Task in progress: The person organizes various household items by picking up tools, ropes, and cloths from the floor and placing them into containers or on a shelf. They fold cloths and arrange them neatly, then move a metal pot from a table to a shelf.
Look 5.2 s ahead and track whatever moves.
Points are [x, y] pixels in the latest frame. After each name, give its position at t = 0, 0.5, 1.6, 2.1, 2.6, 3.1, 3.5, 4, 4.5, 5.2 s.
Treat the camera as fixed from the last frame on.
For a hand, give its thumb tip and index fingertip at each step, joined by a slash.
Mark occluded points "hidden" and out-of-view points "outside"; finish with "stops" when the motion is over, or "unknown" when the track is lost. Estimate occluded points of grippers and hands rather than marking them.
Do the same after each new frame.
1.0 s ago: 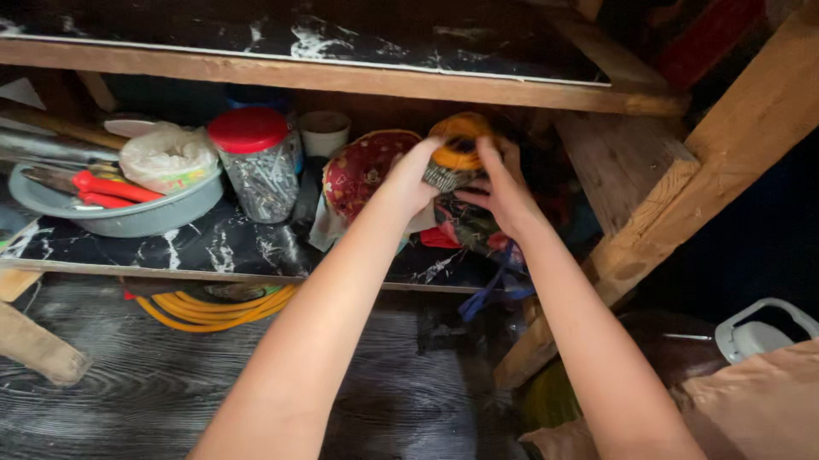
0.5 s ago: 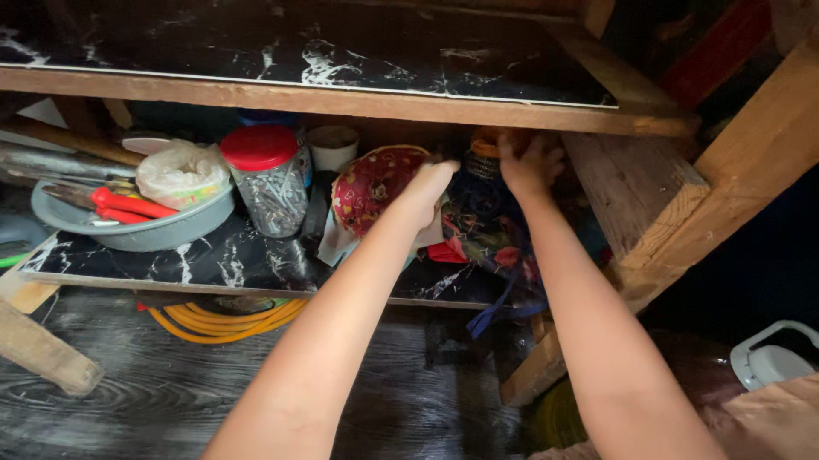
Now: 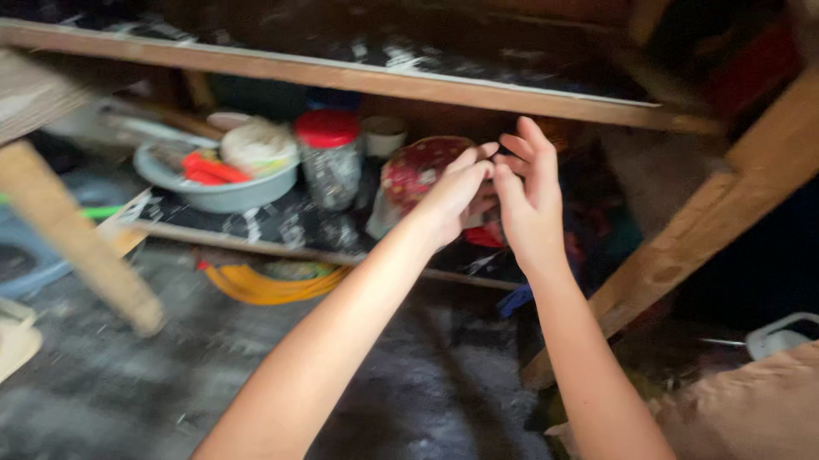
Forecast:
jar-like container with orange top: [534, 148] [488, 166] hidden hidden hidden hidden hidden hidden hidden hidden
left hand: [489, 172]/[497, 150] [290, 154]/[256, 111] outside unknown
right hand: [501, 168]/[521, 125] [316, 176]/[305, 149] unknown

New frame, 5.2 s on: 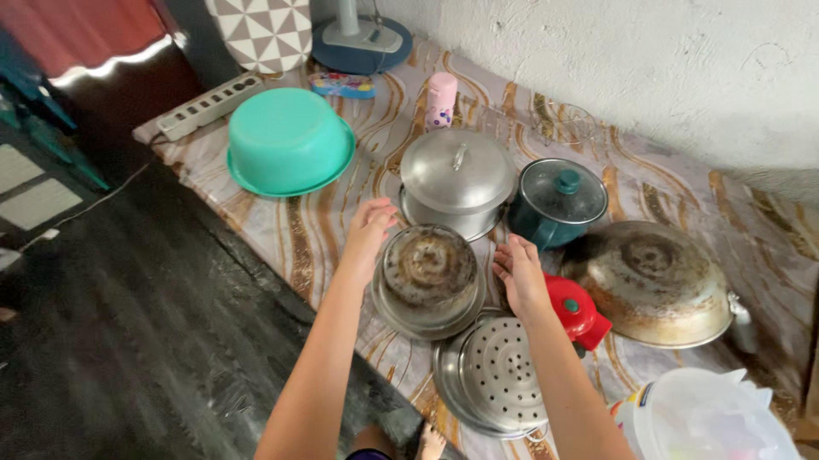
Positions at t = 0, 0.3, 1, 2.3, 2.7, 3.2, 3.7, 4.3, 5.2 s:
silver metal pot with lid: [457, 180] [457, 180] [463, 186] [438, 181] [430, 178] [441, 151] [499, 169] [643, 357] outside
left hand: [386, 213]/[388, 202] [400, 186]/[395, 179] [414, 158]/[413, 168] [393, 148]/[404, 168] [384, 143]/[394, 161] [388, 117]/[402, 134] [446, 117]/[463, 136] [588, 242]/[608, 267] outside
right hand: [516, 240]/[512, 237] [515, 220]/[511, 227] [512, 192]/[515, 212] [491, 181]/[481, 191] [485, 182]/[476, 195] [509, 151]/[505, 171] [579, 198]/[570, 214] outside outside

